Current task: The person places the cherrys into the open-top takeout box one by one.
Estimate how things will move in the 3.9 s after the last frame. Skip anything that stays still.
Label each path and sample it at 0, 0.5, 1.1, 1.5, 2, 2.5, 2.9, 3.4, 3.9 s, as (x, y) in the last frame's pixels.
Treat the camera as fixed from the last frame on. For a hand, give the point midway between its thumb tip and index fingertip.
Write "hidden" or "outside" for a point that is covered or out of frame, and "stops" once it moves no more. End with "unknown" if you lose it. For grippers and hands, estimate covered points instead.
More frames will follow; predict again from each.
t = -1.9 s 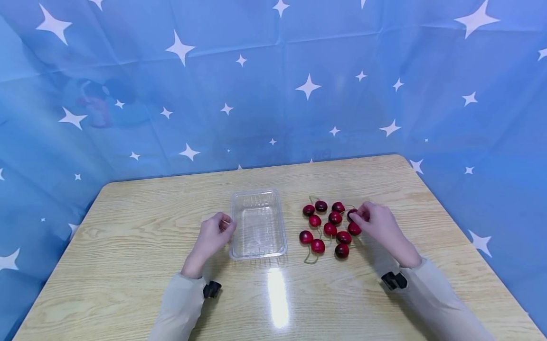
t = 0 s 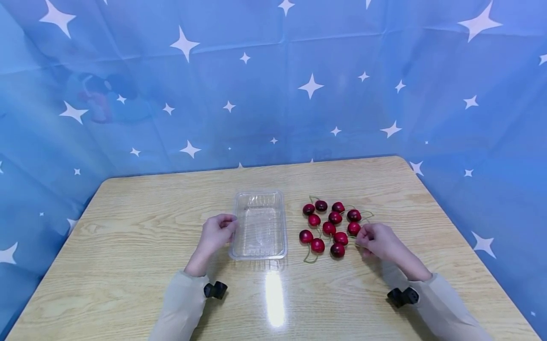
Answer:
pair of red cherries: (339, 244) (335, 242) (325, 229) (318, 225) (306, 219) (294, 215) (283, 212) (267, 210) (252, 211)
right hand: (365, 243) (360, 238) (350, 226) (343, 222) (332, 216) (320, 210) (309, 207) (291, 204) (275, 204)

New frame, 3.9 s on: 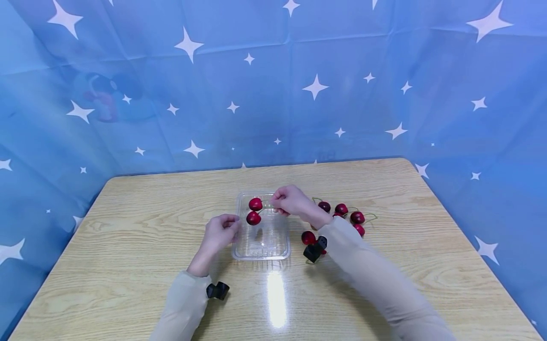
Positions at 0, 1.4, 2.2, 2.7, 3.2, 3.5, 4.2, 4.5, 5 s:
pair of red cherries: (255, 211) (251, 224) stops
right hand: (278, 205) (267, 210) (272, 203) (277, 200) (284, 199) (291, 200) (307, 202) (315, 202) (333, 198)

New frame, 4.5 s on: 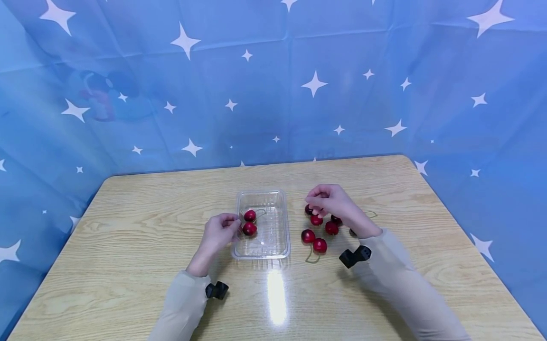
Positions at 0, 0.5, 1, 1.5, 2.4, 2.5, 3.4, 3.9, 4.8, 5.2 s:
pair of red cherries: (357, 221) (357, 221) (357, 221) (357, 221) (357, 222) (357, 222) (357, 218) (352, 212) (329, 204) (318, 203)
right hand: (314, 200) (332, 196) (354, 193) (372, 194) (381, 212) (379, 214) (377, 214) (373, 208) (349, 199) (338, 198)

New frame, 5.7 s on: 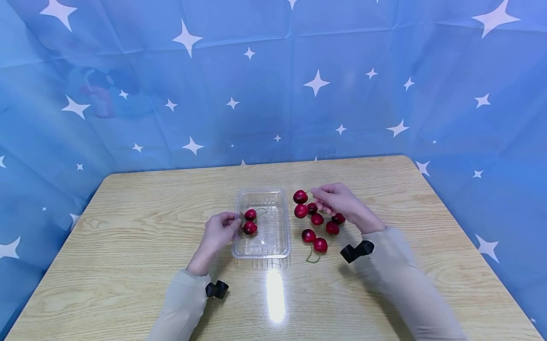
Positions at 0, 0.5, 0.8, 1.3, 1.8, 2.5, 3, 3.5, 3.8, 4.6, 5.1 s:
pair of red cherries: (301, 204) (283, 207) (277, 207) (271, 211) (269, 214) stops
right hand: (321, 198) (303, 201) (297, 204) (286, 206) (281, 208) (282, 207) (292, 199) (306, 194) (313, 193) (332, 190) (346, 191)

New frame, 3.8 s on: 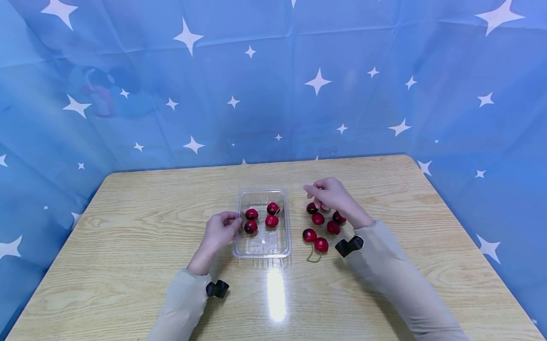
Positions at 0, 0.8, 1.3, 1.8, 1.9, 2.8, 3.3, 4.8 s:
right hand: (314, 193) (333, 190) (347, 191) (359, 193) (360, 194) (367, 205) (364, 210) (356, 204)

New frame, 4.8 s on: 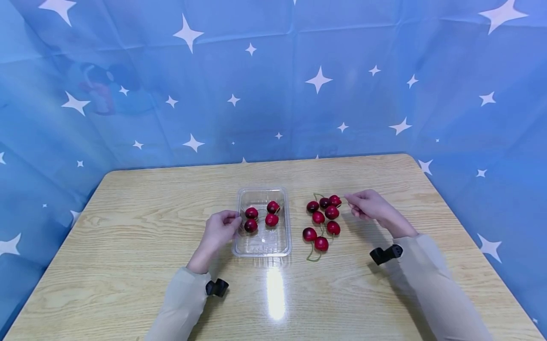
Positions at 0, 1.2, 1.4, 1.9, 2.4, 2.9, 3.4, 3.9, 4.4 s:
pair of red cherries: (333, 207) (302, 208) (294, 209) (280, 213) (265, 224) (254, 232) (251, 238) stops
right hand: (357, 203) (325, 202) (317, 203) (302, 204) (284, 216) (270, 227) (266, 232) (263, 233) (266, 228)

